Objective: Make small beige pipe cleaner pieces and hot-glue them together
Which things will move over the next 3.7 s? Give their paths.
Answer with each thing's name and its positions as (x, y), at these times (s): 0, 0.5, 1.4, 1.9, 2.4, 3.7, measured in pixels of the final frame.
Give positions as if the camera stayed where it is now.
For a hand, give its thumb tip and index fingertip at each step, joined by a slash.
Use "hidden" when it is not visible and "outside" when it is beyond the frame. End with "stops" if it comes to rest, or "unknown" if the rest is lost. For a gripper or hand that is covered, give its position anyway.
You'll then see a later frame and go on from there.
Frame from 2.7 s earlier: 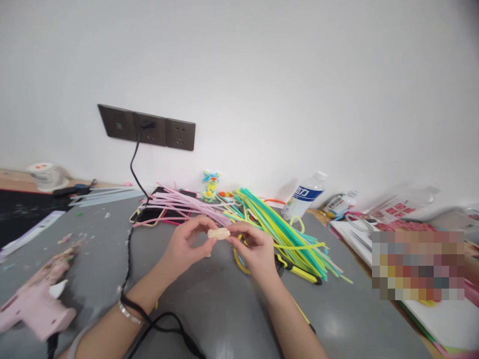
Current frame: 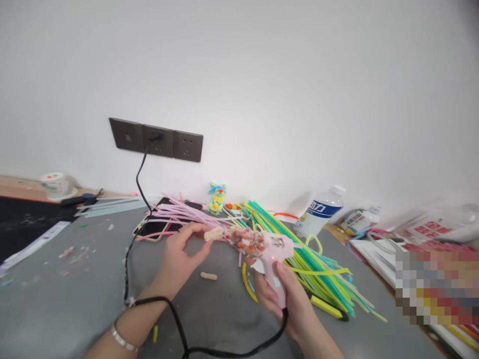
right hand: (275, 259)/(253, 270) (266, 263)/(248, 279) (266, 262)/(249, 278) (267, 259)/(249, 275) (267, 258)/(252, 273) (268, 257)/(254, 272)

